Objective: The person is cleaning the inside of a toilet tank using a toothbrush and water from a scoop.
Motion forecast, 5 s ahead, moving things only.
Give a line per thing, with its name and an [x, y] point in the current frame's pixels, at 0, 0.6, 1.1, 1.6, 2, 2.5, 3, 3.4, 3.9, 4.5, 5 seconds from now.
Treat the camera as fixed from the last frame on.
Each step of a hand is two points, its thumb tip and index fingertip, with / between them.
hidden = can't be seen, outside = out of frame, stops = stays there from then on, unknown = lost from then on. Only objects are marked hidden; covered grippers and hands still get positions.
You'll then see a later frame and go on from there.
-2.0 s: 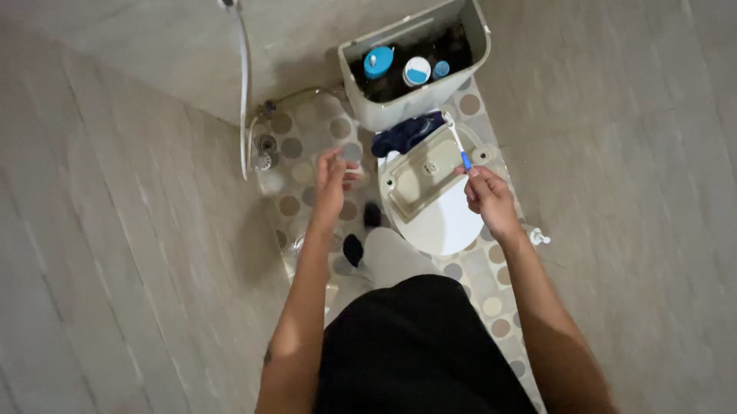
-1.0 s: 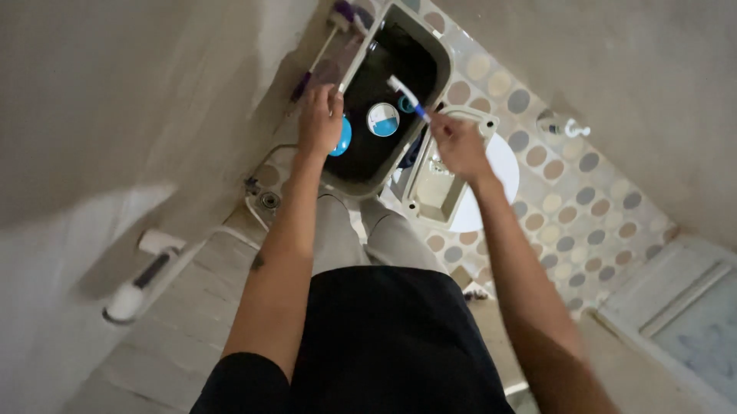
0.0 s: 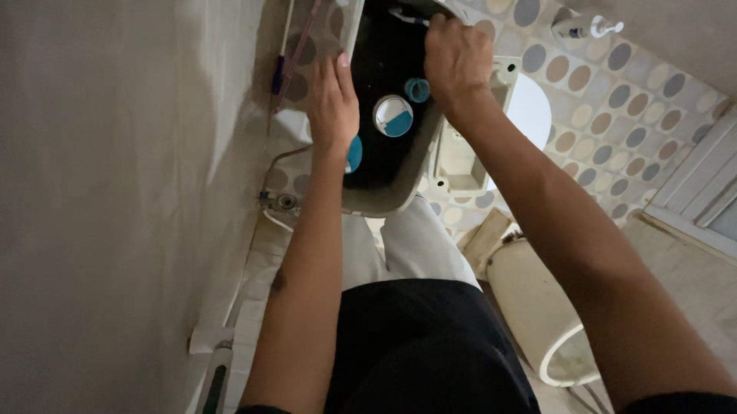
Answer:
blue and white toothbrush: [415, 20] [419, 19] [413, 10] [424, 12] [429, 22] [398, 33] [403, 23] [413, 28] [426, 35] [418, 37] [421, 41]
right hand: [441, 44]/[447, 32] [439, 49]/[445, 47] [435, 42]/[442, 48] [448, 39]/[454, 34] [441, 37]/[459, 31] [400, 42]/[407, 45] [434, 17]/[435, 39] [422, 13]/[427, 31] [440, 37]/[427, 32] [431, 37]/[421, 39] unknown

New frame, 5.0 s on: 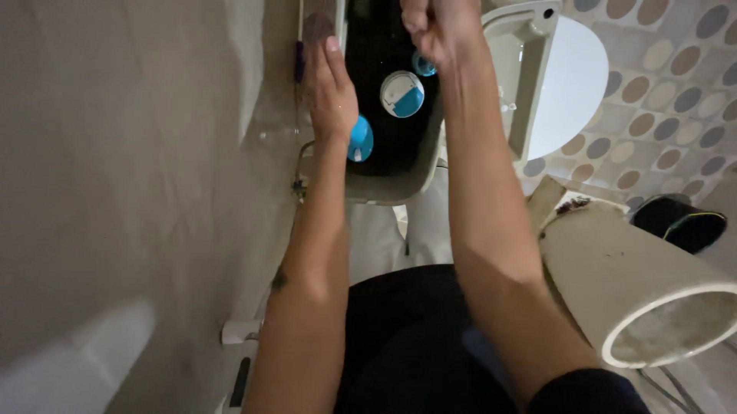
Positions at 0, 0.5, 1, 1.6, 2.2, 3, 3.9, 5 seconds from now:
blue and white toothbrush: outside [429, 4] [368, 8] [357, 6] [363, 5] [352, 26] [356, 14] outside
left hand: [331, 46]/[333, 35] [330, 47]/[334, 41] [335, 39]/[336, 29] [329, 42]/[339, 41] [330, 38]/[339, 47] [327, 32]/[329, 24] outside outside

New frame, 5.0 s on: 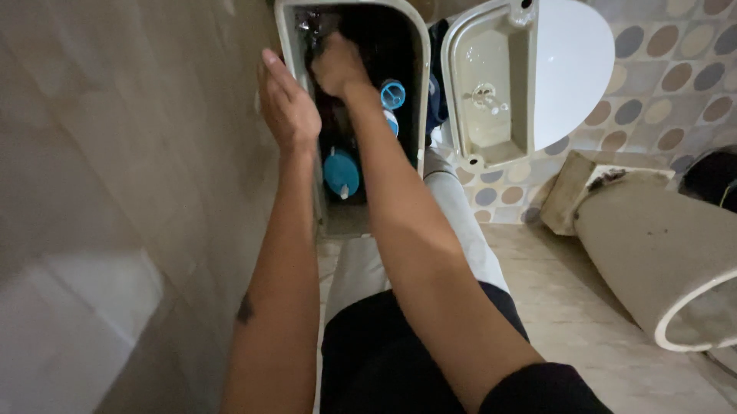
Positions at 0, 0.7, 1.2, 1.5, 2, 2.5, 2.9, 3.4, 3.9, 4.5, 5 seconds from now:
blue and white toothbrush: [314, 38] [326, 55] [332, 45] [330, 45] [325, 44] [320, 44] [320, 59] [317, 33] [315, 36] [318, 48] [322, 81]
left hand: [269, 58]/[274, 46] [268, 66]/[285, 60] [267, 66]/[281, 64] [265, 65]/[277, 58] [268, 58]/[283, 56] [269, 61]/[288, 58] [269, 61]/[290, 61] [267, 62]/[297, 66] [264, 60]/[288, 52] [264, 64]/[291, 58] [264, 69]/[286, 65]
right hand: [321, 58]/[327, 53] [321, 75]/[335, 69] [332, 74]/[335, 72] [330, 75]/[335, 69] [333, 63]/[337, 64] [329, 54]/[329, 55] [323, 71]/[323, 74] [322, 35]/[319, 48] [325, 37]/[320, 47] [322, 67]/[322, 62] [329, 108]/[322, 104]

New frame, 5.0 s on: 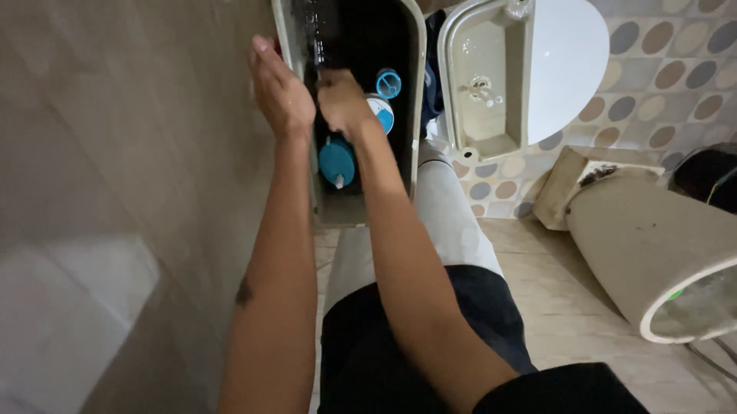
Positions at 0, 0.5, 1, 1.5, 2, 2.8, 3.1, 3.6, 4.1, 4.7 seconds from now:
blue and white toothbrush: [319, 63] [314, 70] [316, 37] [320, 51] [319, 53] [318, 56] [319, 52] [312, 35] [315, 45] [313, 42]
right hand: [326, 91]/[318, 87] [321, 85]/[314, 81] [324, 68]/[328, 77] [318, 84]/[323, 73] [319, 45]/[317, 47] [310, 83]/[321, 84] [318, 74]/[314, 85] [318, 40]/[315, 52] [319, 43]/[309, 57] [321, 58]/[321, 74]

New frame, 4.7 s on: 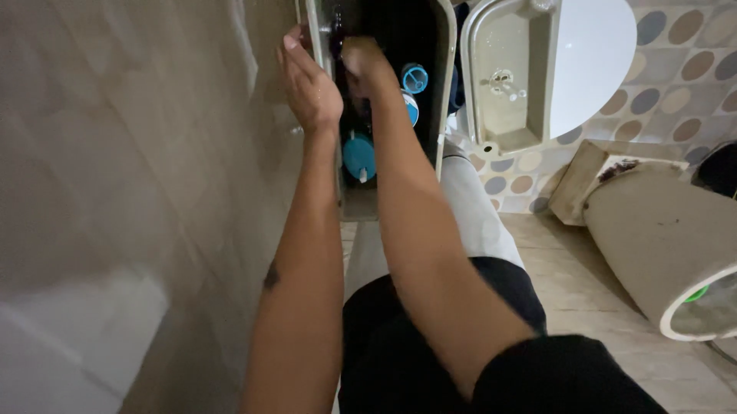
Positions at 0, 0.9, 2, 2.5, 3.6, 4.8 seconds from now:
blue and white toothbrush: [339, 32] [344, 36] [355, 81] [356, 88] [342, 68] [360, 84]
right hand: [346, 48]/[345, 65] [350, 78]/[355, 84] [358, 95]/[361, 114] [357, 110]/[358, 123] [336, 97]/[335, 88] [370, 100]/[358, 92]

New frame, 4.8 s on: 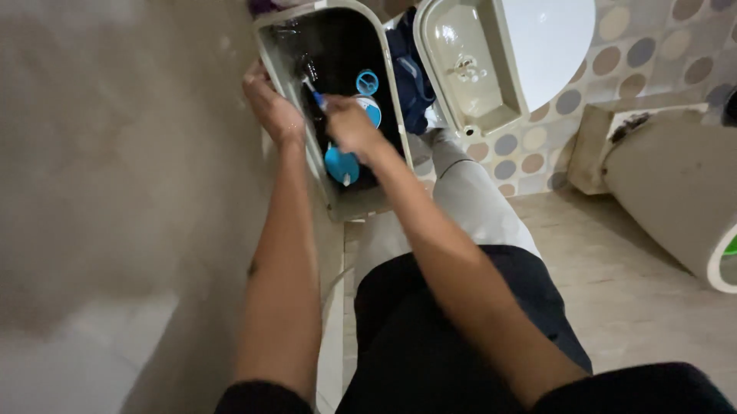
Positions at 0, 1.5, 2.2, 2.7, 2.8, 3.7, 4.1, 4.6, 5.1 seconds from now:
blue and white toothbrush: [319, 99] outside outside outside outside [333, 40] [339, 45] [346, 51] [345, 39]
left hand: [250, 76]/[262, 62] [506, 147]/[494, 128] [602, 108]/[576, 104] [448, 97]/[433, 103] [419, 105]/[409, 113] [395, 131]/[405, 142] [396, 121]/[403, 130] [391, 129]/[401, 133] [395, 120]/[406, 129]
right hand: [330, 110]/[320, 106] outside outside outside outside [307, 24]/[308, 21] [343, 35]/[341, 26] [322, 37]/[327, 30] [325, 33]/[327, 29]

